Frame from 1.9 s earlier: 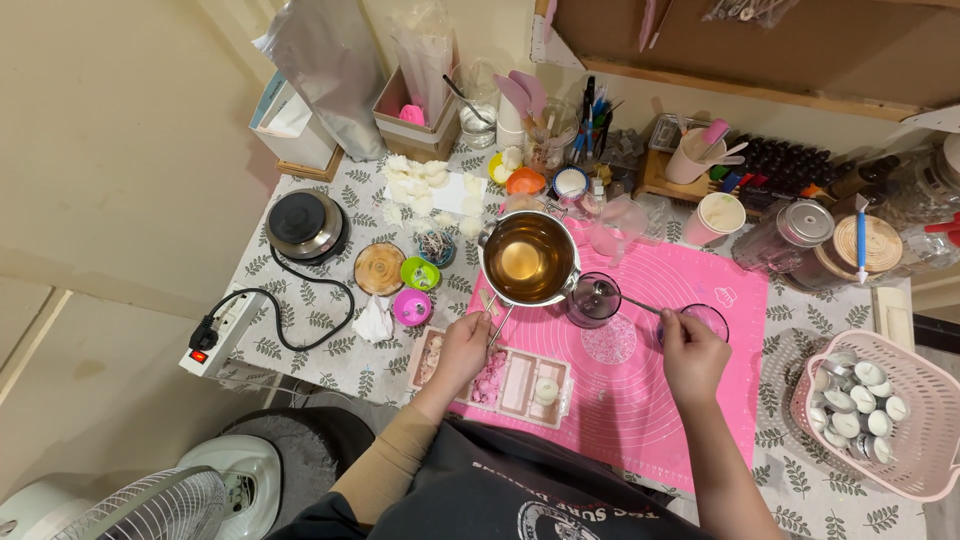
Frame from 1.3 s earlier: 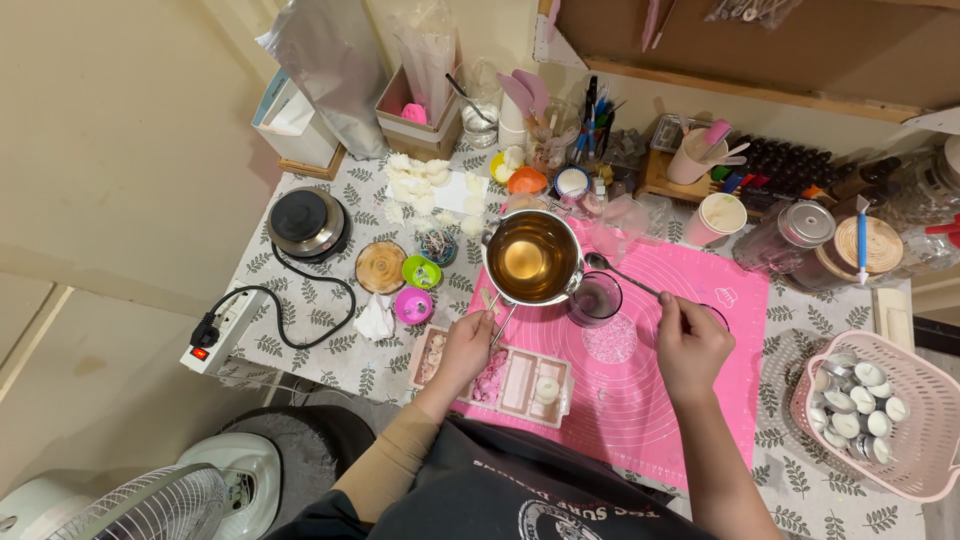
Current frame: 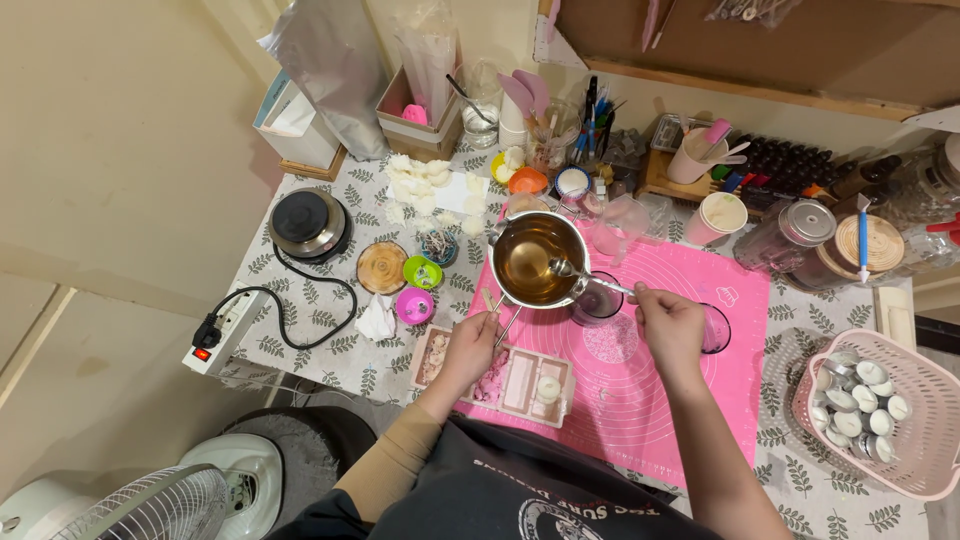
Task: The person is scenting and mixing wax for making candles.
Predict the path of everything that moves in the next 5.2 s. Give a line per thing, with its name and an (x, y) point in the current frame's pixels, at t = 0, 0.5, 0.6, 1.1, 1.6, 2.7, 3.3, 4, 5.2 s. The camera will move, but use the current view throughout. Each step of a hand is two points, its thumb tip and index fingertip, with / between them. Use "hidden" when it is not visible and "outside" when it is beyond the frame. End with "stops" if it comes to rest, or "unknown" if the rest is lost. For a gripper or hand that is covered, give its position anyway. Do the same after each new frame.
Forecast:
long metal spoon: (595, 280) (636, 290) (636, 292) (633, 296) (609, 277) (604, 282) (635, 298) (610, 301) (603, 296)
right hand: (639, 284)/(630, 301) (680, 301)/(671, 316) (679, 304)/(670, 316) (666, 310)/(671, 313) (645, 290)/(648, 292) (648, 287)/(637, 304) (679, 309)/(672, 318) (619, 305)/(630, 314) (605, 306)/(618, 311)

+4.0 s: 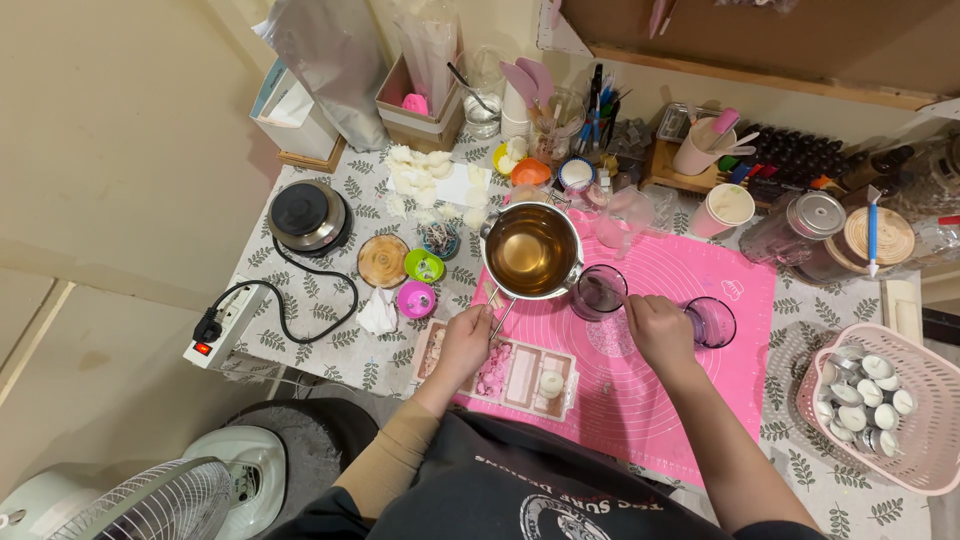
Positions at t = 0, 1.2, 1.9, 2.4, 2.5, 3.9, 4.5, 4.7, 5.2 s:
right hand: (622, 299)/(634, 307) (608, 299)/(621, 304) (607, 304)/(619, 308) (605, 294)/(614, 295) (615, 294)/(623, 296) (621, 283)/(628, 290) (621, 283)/(629, 291) (612, 288)/(617, 294) (623, 281)/(631, 290)

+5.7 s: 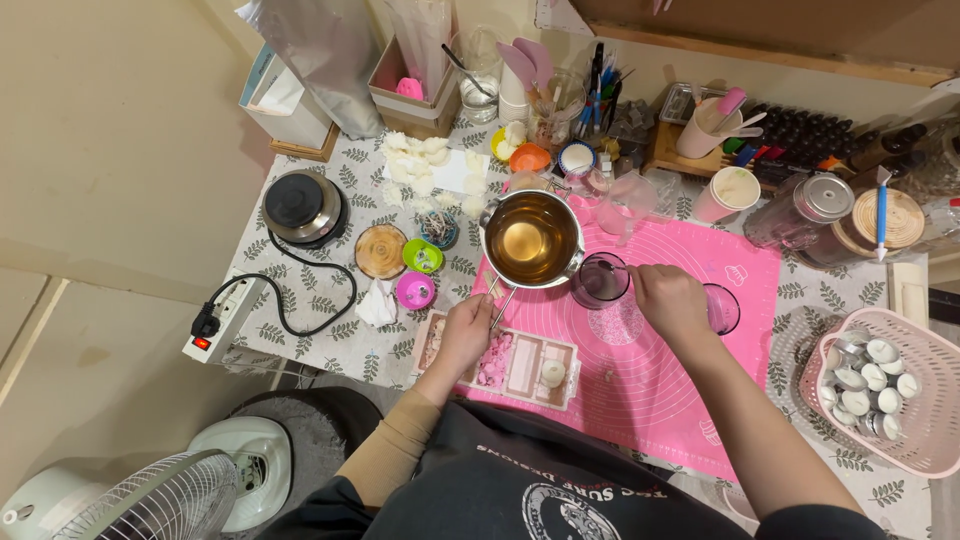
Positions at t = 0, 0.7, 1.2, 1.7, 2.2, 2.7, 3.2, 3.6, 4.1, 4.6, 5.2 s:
steel melting pot with wire handle: (533, 240) (539, 240) (550, 243) (554, 246) (548, 244) (537, 237) (537, 239) (546, 242) (552, 245) (544, 241) (539, 238)
long metal spoon: (619, 268) (644, 277) (616, 265) (588, 279) (611, 275) (646, 280) (639, 287) (625, 268) (589, 275) (627, 271) (634, 290)
right hand: (630, 269)/(645, 283) (682, 279)/(678, 300) (652, 265)/(647, 278) (630, 271)/(630, 290) (656, 272)/(648, 291) (691, 289)/(681, 302) (669, 307)/(674, 307) (661, 287)/(658, 287) (628, 283)/(620, 294) (671, 284)/(660, 295) (668, 303)/(667, 307)

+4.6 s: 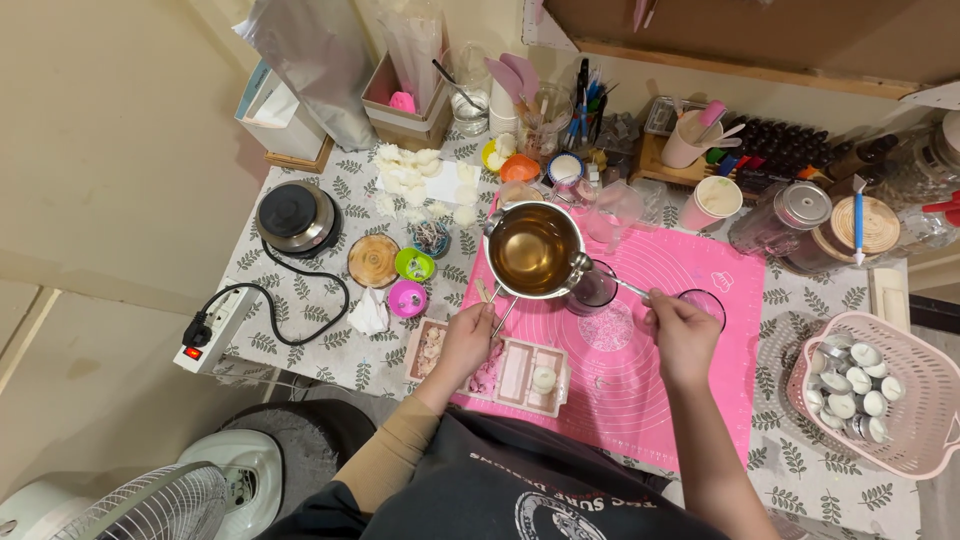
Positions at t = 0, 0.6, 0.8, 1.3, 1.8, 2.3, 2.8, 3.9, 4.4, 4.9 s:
long metal spoon: (615, 279) (622, 298) (621, 295) (597, 272) (580, 282) (620, 283) (627, 296) (589, 275) (581, 281) (616, 274)
right hand: (657, 291)/(647, 302) (655, 310)/(654, 314) (647, 309)/(649, 310) (629, 287)/(631, 288) (619, 287)/(610, 300) (663, 294)/(652, 305) (666, 311)/(662, 315) (618, 283)/(620, 287) (621, 284)/(613, 301) (660, 283)/(647, 294)

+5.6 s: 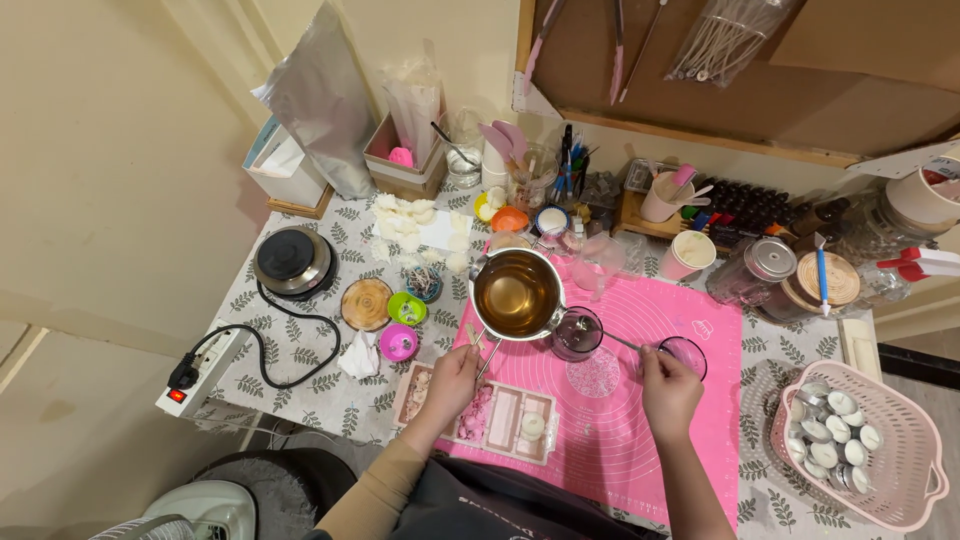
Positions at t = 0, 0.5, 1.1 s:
long metal spoon: (614, 337) (611, 332) (568, 325)
right hand: (649, 349)/(646, 353) (645, 346)/(646, 349) (597, 328)/(595, 340)

